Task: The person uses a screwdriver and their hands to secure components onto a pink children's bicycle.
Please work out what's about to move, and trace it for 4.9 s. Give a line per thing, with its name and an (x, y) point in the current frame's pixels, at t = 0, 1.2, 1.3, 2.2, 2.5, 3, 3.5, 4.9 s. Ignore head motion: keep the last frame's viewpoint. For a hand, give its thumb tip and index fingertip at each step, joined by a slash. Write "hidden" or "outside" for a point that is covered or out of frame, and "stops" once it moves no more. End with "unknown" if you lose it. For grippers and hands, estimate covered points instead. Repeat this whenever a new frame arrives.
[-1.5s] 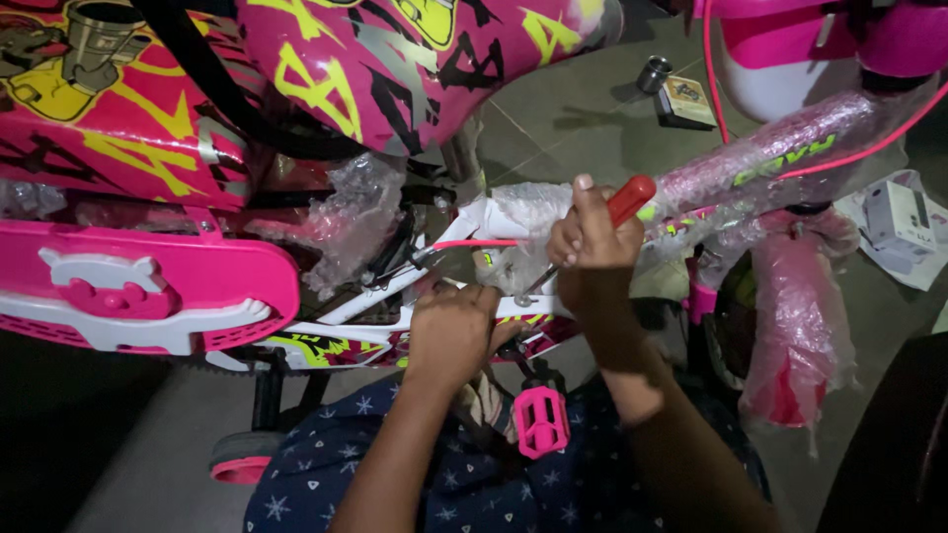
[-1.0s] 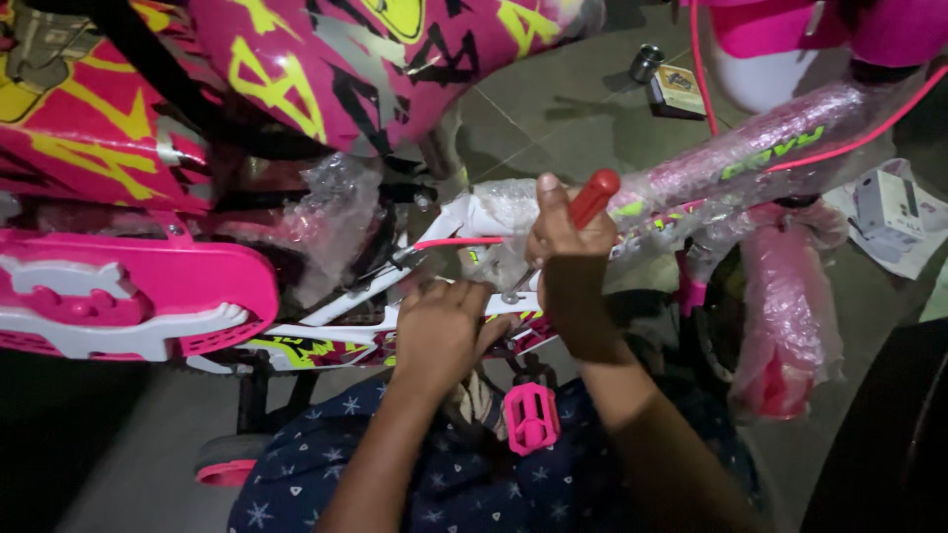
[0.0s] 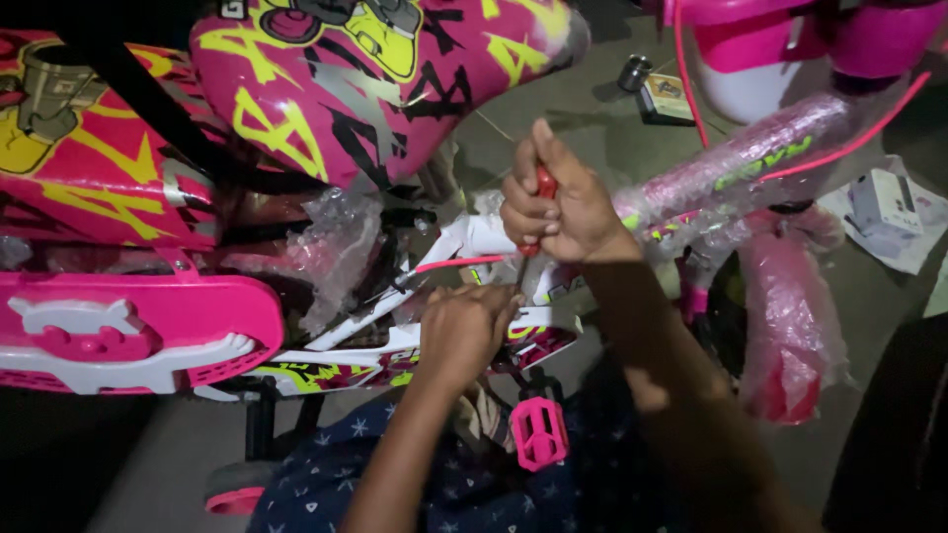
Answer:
red-handled screwdriver: (533, 234) (552, 223) (547, 226) (547, 227) (546, 229) (541, 228) (539, 227) (531, 233)
left hand: (521, 301)/(514, 294) (515, 331)/(505, 296) stops
right hand: (549, 126)/(535, 184) (588, 98)/(574, 162) (580, 106)/(566, 166) (580, 106)/(566, 168) (580, 108)/(565, 172) (569, 106)/(563, 167) (561, 108)/(559, 169) (531, 127)/(537, 178)

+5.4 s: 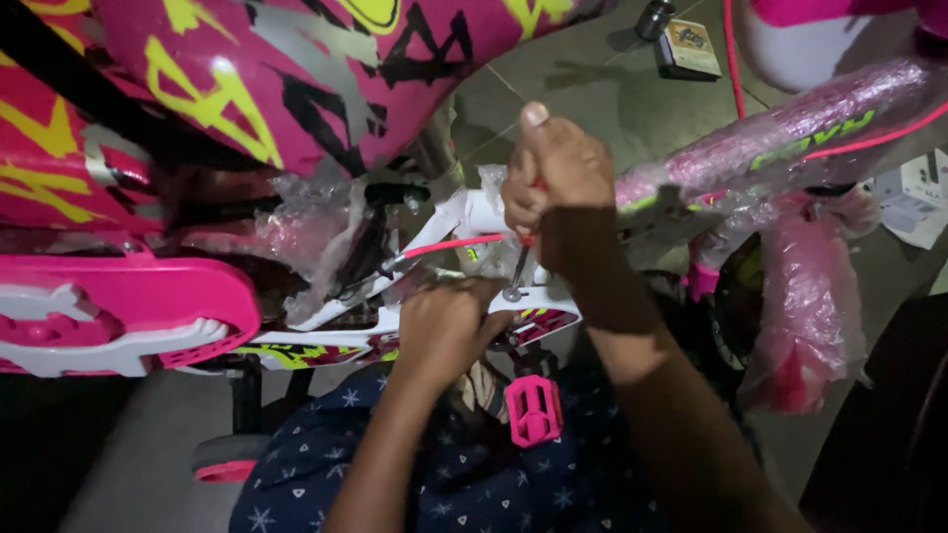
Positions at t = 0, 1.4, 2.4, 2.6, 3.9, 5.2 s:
red-handled screwdriver: (530, 227) (581, 230) (554, 217) (547, 215) (554, 250) (557, 213)
right hand: (533, 106)/(534, 169) (667, 108)/(616, 176) (586, 82)/(569, 155) (565, 78)/(563, 148) (597, 145)/(578, 200) (590, 79)/(576, 151)

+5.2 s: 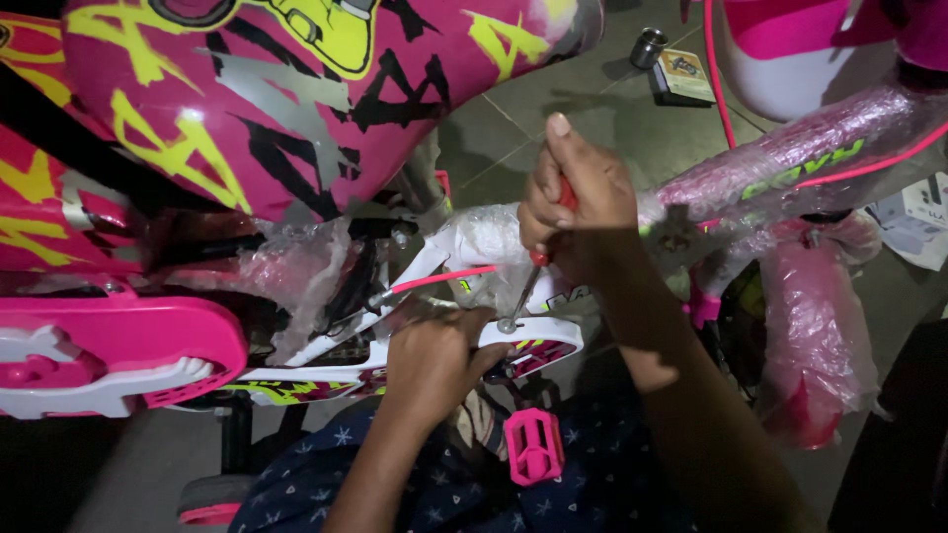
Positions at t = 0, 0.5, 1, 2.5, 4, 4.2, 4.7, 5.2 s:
red-handled screwdriver: (542, 249) (542, 245) (529, 249) (548, 289) (527, 249) (523, 249) (503, 268) (541, 290)
right hand: (571, 119)/(560, 187) (583, 109)/(565, 179) (535, 118)/(537, 185) (592, 185)/(575, 236) (514, 131)/(518, 194) (514, 127)/(522, 188) (491, 163)/(506, 212) (609, 219)/(580, 262)

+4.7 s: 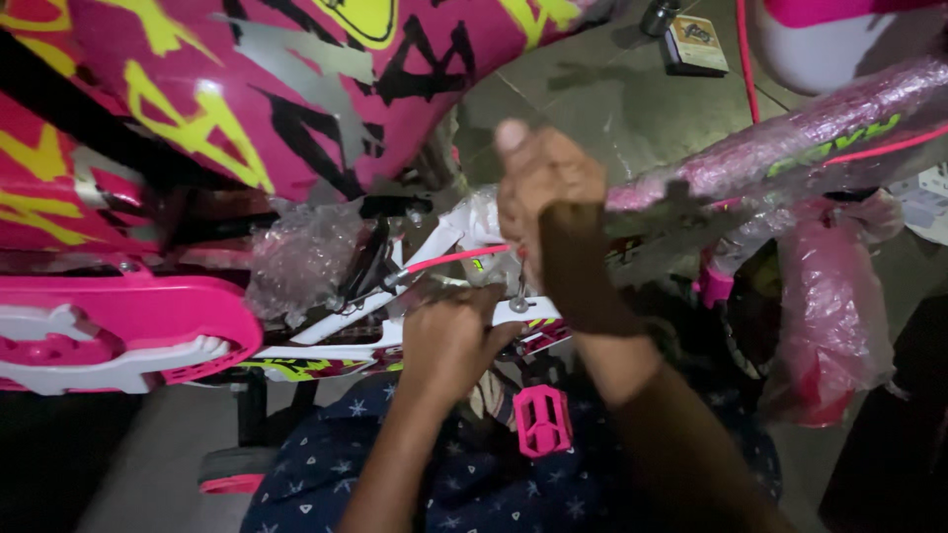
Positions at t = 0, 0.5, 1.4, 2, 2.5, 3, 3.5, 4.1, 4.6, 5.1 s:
red-handled screwdriver: (524, 241) (560, 265) (830, 355) (929, 433) (820, 344) (597, 250) (569, 242) (570, 238) (564, 238) (546, 240)
left hand: (521, 328)/(500, 294) (518, 330)/(494, 294) outside/(578, 495) outside (577, 483)/(549, 418) (514, 355)/(486, 316) stops
right hand: (515, 132)/(527, 184) (630, 192)/(600, 236) outside outside outside (640, 109)/(641, 181) (590, 113)/(603, 176) (585, 105)/(596, 171) (580, 101)/(588, 167) (524, 121)/(538, 179)

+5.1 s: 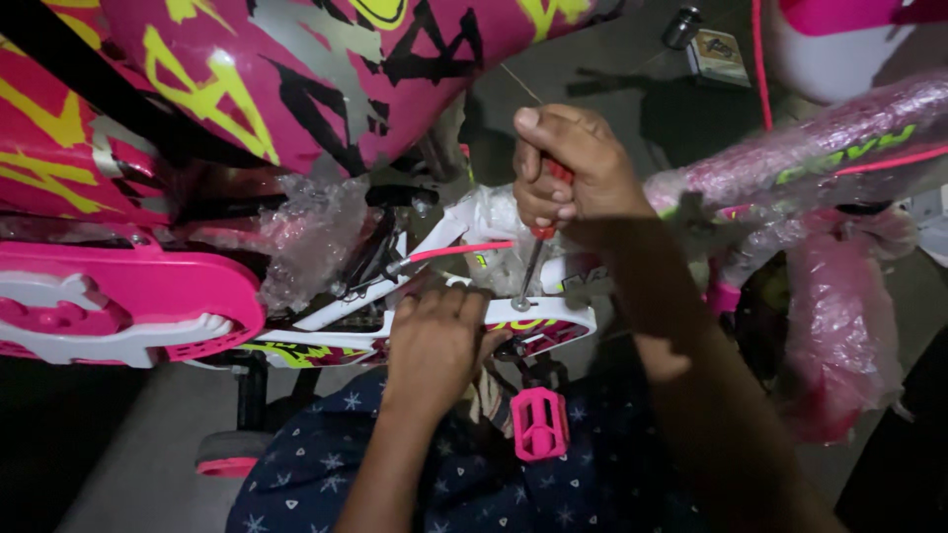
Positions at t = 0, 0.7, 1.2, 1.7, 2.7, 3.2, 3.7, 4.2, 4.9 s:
red-handled screwdriver: (545, 227) (563, 243) (563, 248) (571, 255) (585, 274) (579, 289) (578, 295) stops
left hand: (509, 339)/(480, 305) (506, 335)/(479, 301) (509, 335)/(477, 303) (508, 335)/(476, 305) (493, 343)/(467, 306) (485, 350)/(460, 312) (483, 352)/(454, 319) stops
right hand: (530, 112)/(541, 168) (600, 122)/(589, 174) (585, 137)/(583, 190) (625, 146)/(606, 205) (639, 177)/(629, 215) (603, 208)/(602, 243) (602, 221)/(598, 254) (595, 224)/(590, 254) (592, 225)/(590, 258)

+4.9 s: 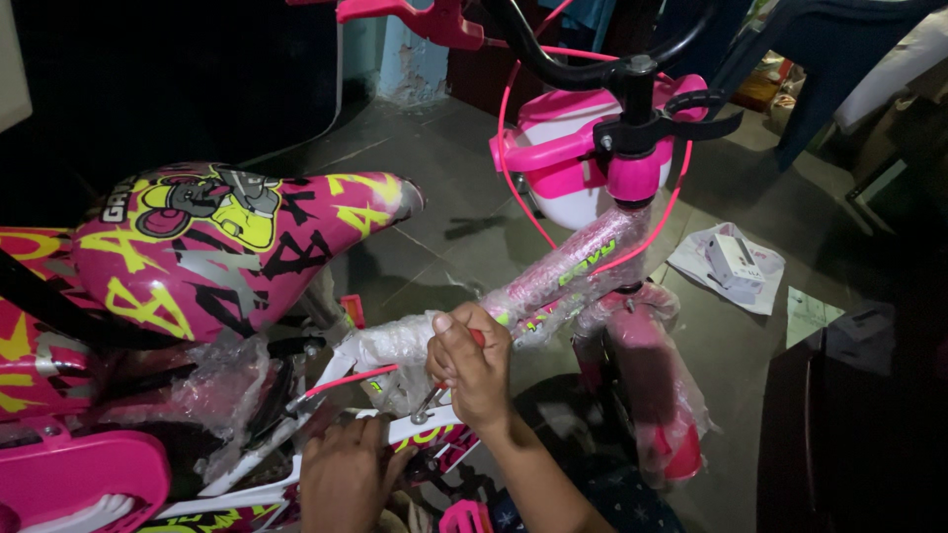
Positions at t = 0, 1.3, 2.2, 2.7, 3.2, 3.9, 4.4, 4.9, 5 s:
red-handled screwdriver: (450, 376) (449, 379) (446, 381) (447, 380) (448, 380) (451, 373) (712, 236) (472, 333) (467, 332)
left hand: (411, 450)/(381, 424) (408, 459)/(383, 423) (409, 458)/(382, 423) (409, 458)/(384, 421) (410, 455)/(382, 429) (414, 454)/(388, 420) (422, 441)/(396, 420) (432, 431)/(402, 409) (432, 430)/(402, 407)
right hand: (446, 320)/(454, 343) (441, 330)/(453, 353) (435, 336)/(447, 358) (437, 335)/(447, 357) (438, 335)/(450, 356) (421, 350)/(436, 370) (778, 221)/(727, 218) (523, 284)/(474, 341) (519, 283)/(470, 336)

